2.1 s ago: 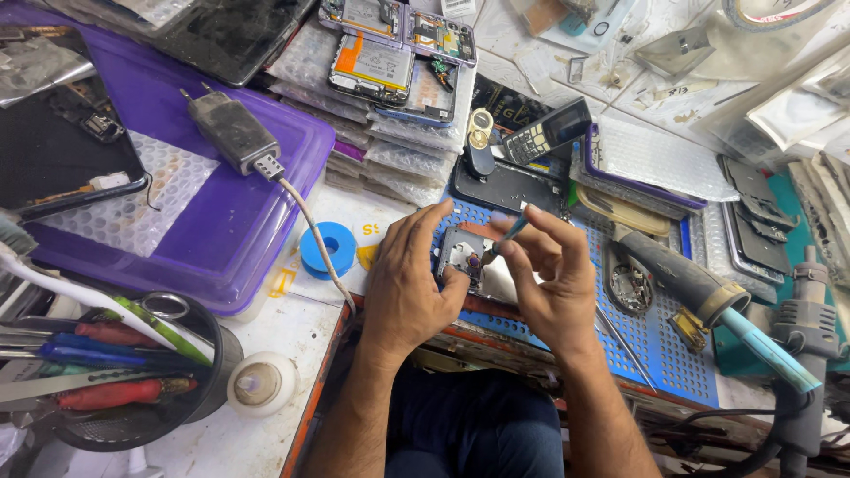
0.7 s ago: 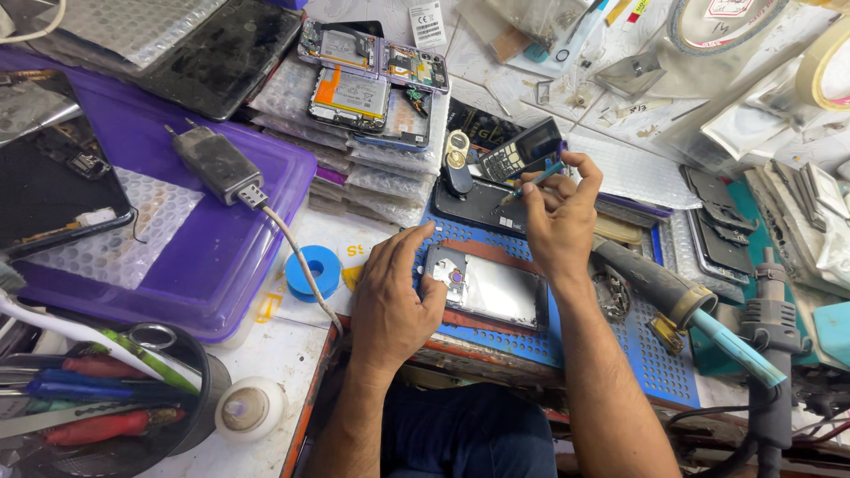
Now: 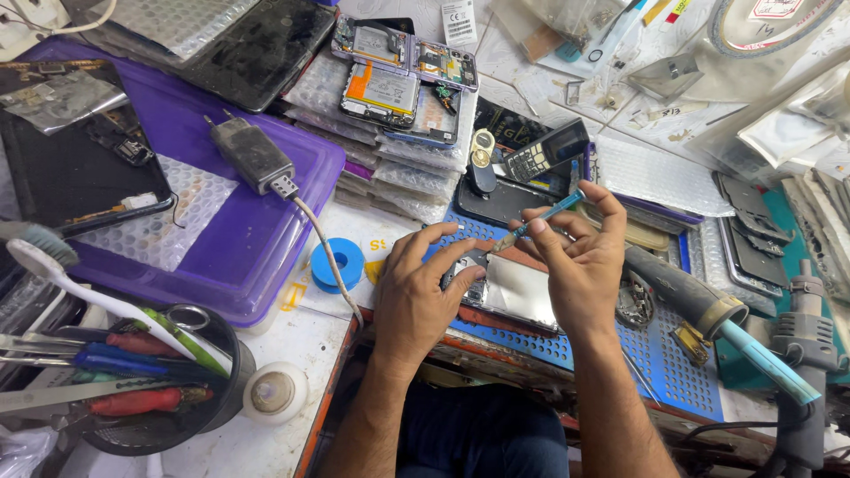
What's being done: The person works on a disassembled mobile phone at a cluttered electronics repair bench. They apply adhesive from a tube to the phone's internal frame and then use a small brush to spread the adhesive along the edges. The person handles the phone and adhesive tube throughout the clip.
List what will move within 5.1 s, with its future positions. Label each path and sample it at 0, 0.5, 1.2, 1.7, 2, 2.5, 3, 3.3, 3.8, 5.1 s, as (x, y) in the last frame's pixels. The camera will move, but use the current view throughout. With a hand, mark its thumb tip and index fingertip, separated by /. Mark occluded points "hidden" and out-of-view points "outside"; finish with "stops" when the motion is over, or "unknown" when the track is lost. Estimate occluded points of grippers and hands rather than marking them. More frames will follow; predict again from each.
blue precision screwdriver: (538, 220) (537, 239) (516, 242) (534, 224) (526, 228) (517, 229) (517, 233) (524, 236) (540, 244) (499, 239)
left hand: (482, 275)/(473, 242) (485, 278)/(473, 265) (483, 277)/(476, 264) (475, 264)/(470, 251) (475, 263)/(470, 250) (475, 263)/(469, 252) (475, 259)/(468, 251) (477, 259)/(463, 253) (485, 274)/(462, 264) (493, 327)/(434, 199)
right hand: (540, 223)/(582, 184) (532, 248)/(584, 208) (506, 257)/(548, 218) (529, 236)/(568, 193) (519, 240)/(554, 198) (507, 243)/(546, 204) (510, 241)/(546, 203) (512, 244)/(549, 204) (536, 255)/(594, 222) (491, 255)/(526, 213)

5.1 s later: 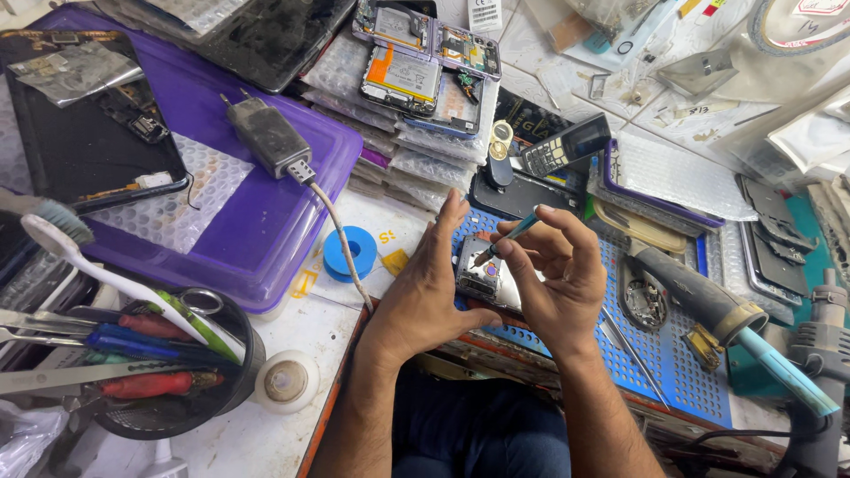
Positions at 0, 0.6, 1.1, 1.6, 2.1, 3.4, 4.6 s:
blue precision screwdriver: (513, 234) (496, 242) (484, 250) (501, 260) (573, 230) (539, 256) (511, 224)
left hand: (502, 324)/(448, 190) (495, 311)/(448, 189) (493, 305)/(444, 188) (498, 310)/(446, 190) (495, 311)/(447, 193) (485, 268)/(469, 259) (431, 255)/(434, 201)
right hand: (504, 250)/(542, 209) (487, 261)/(518, 220) (484, 266)/(520, 232) (482, 271)/(522, 239) (554, 237)/(615, 223) (532, 263)/(586, 251) (506, 240)/(538, 204)

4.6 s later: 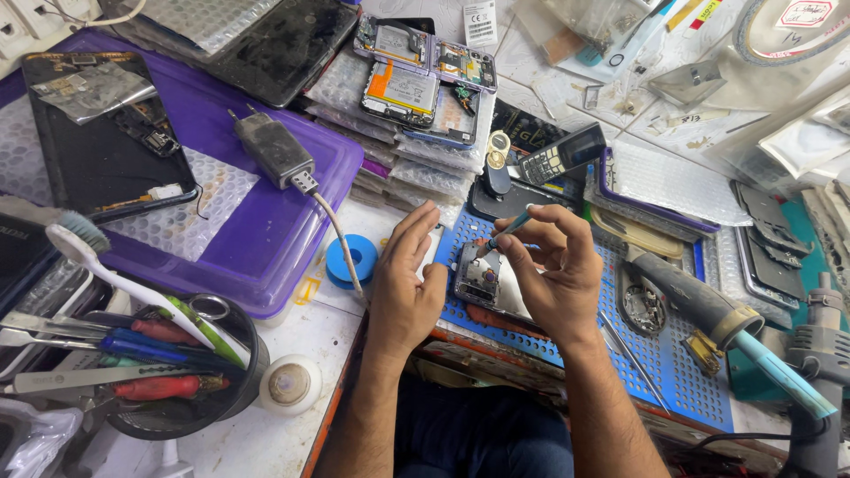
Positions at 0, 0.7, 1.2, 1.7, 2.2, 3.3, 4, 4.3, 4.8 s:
blue precision screwdriver: (509, 230) (502, 228) (501, 225) (540, 212) (571, 190) (531, 239) (517, 245) (522, 222) (506, 217)
left hand: (431, 261)/(434, 208) (434, 263)/(438, 211) (433, 265)/(439, 211) (433, 267)/(437, 213) (435, 264)/(441, 215) (485, 272)/(461, 265) (485, 272)/(465, 263) (497, 285)/(448, 221) (498, 284)/(453, 225)
right hand: (504, 245)/(534, 210) (496, 241)/(531, 210) (498, 242)/(527, 213) (537, 221)/(576, 192) (572, 192)/(605, 176) (528, 247)/(573, 221) (511, 257)/(556, 233) (519, 232)/(558, 202) (504, 225)/(539, 195)

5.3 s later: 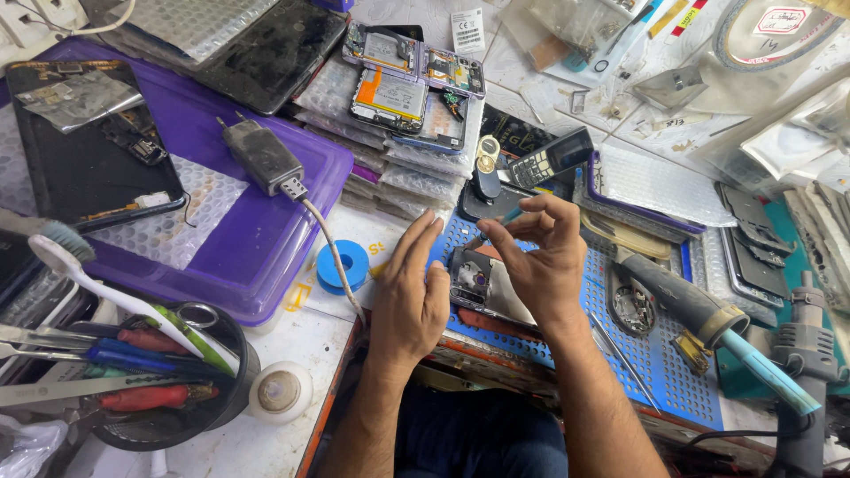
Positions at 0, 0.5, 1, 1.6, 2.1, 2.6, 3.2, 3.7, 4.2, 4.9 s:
blue precision screwdriver: (499, 224) (489, 222) (563, 203) (559, 203) (524, 235) (525, 248) (521, 251) (505, 246) (502, 249) (504, 258)
left hand: (432, 263)/(436, 222) (430, 264)/(434, 220) (428, 265)/(434, 223) (439, 265)/(439, 224) (477, 276)/(465, 259) (478, 278)/(457, 271) (479, 280)/(456, 273) (473, 280)/(459, 271) (415, 273)/(426, 224) (418, 273)/(429, 230)
right hand: (489, 228)/(525, 201) (483, 232)/(519, 202) (549, 212)/(598, 194) (552, 209)/(592, 191) (528, 241)/(571, 210) (523, 256)/(570, 229) (516, 261)/(565, 234) (498, 260)/(537, 228) (498, 261)/(527, 226) (490, 263)/(524, 230)

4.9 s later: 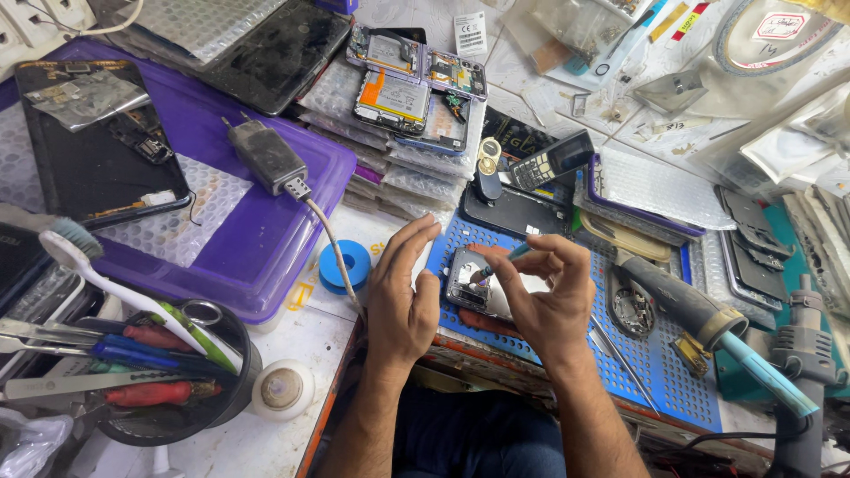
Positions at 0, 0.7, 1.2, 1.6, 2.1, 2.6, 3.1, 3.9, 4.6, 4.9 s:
blue precision screwdriver: (507, 258) (499, 252) (506, 259) (541, 298) (692, 351) (689, 363) (632, 362) (631, 360) (649, 306) (622, 273)
left hand: (422, 271)/(434, 229) (423, 272)/(437, 229) (434, 274)/(450, 231) (453, 273)/(469, 238) (520, 292)/(535, 278) (558, 318)/(559, 299) (578, 328)/(570, 310) (575, 331)/(557, 328) (585, 325)/(567, 285) (573, 316)/(557, 286)
right hand: (494, 263)/(528, 231) (488, 273)/(526, 237) (489, 277)/(531, 245) (526, 304)/(577, 295) (678, 348)/(730, 375) (677, 353)/(727, 392) (622, 361)/(683, 378) (620, 360)/(685, 371) (632, 312)/(695, 313) (612, 280)/(662, 262)

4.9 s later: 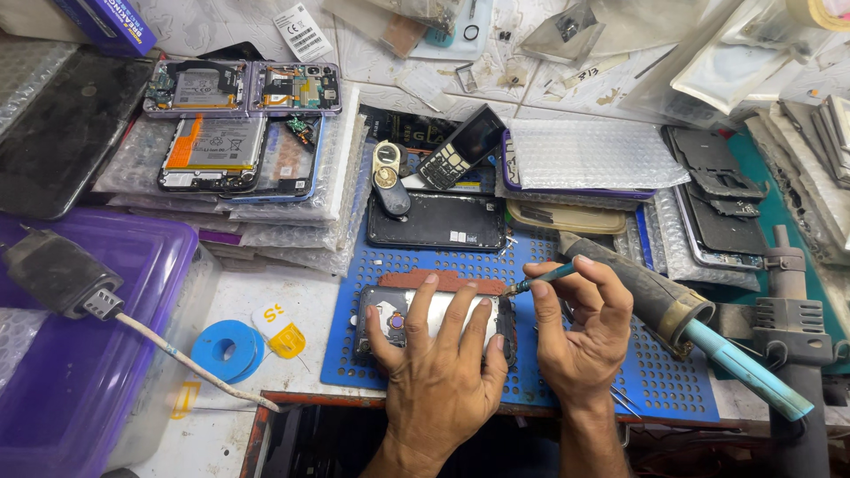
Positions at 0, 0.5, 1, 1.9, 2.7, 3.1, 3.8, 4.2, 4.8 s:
blue precision screwdriver: (545, 279) (525, 280) (523, 273) (523, 272) (690, 360) (628, 336) (641, 350) (585, 349) (588, 365)
left hand: (500, 342)/(481, 307) (494, 340)/(477, 307) (491, 342)/(476, 311) (491, 342)/(477, 310) (494, 345)/(481, 312) (497, 345)/(485, 310) (516, 354)/(493, 316) (512, 363)/(496, 335) (503, 356)/(491, 350)
right hand: (538, 288)/(584, 259) (512, 286)/(552, 259) (509, 279)/(542, 247) (505, 277)/(546, 245) (656, 339)/(750, 373) (608, 335)/(666, 349) (624, 348)/(695, 360) (580, 353)/(643, 342) (577, 364)/(647, 369)

